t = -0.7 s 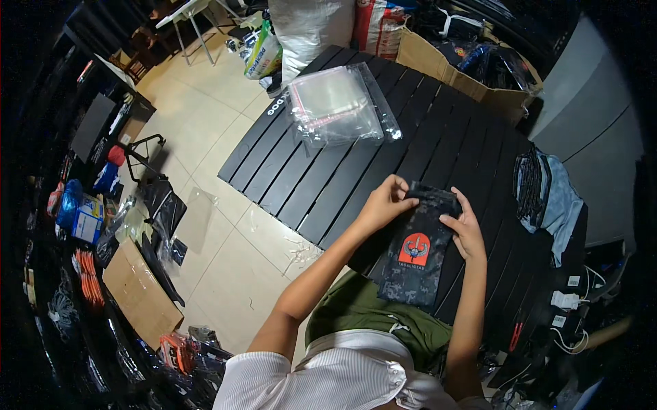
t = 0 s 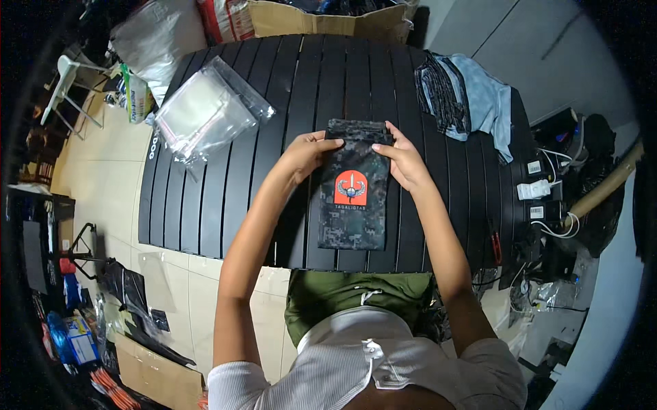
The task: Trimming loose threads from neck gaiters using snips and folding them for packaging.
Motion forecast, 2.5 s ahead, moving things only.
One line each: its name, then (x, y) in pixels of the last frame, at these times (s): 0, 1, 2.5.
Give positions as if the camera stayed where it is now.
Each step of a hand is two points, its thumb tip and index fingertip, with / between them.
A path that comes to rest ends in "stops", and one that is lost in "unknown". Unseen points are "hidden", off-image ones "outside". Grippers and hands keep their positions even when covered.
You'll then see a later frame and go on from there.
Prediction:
dark camouflage neck gaiter with red logo: (353, 186) (353, 167) (366, 184)
left hand: (340, 141)/(342, 136) (323, 229)/(338, 214) (341, 161)/(333, 144)
right hand: (375, 146)/(380, 124) (384, 227)/(377, 213) (388, 164)/(389, 143)

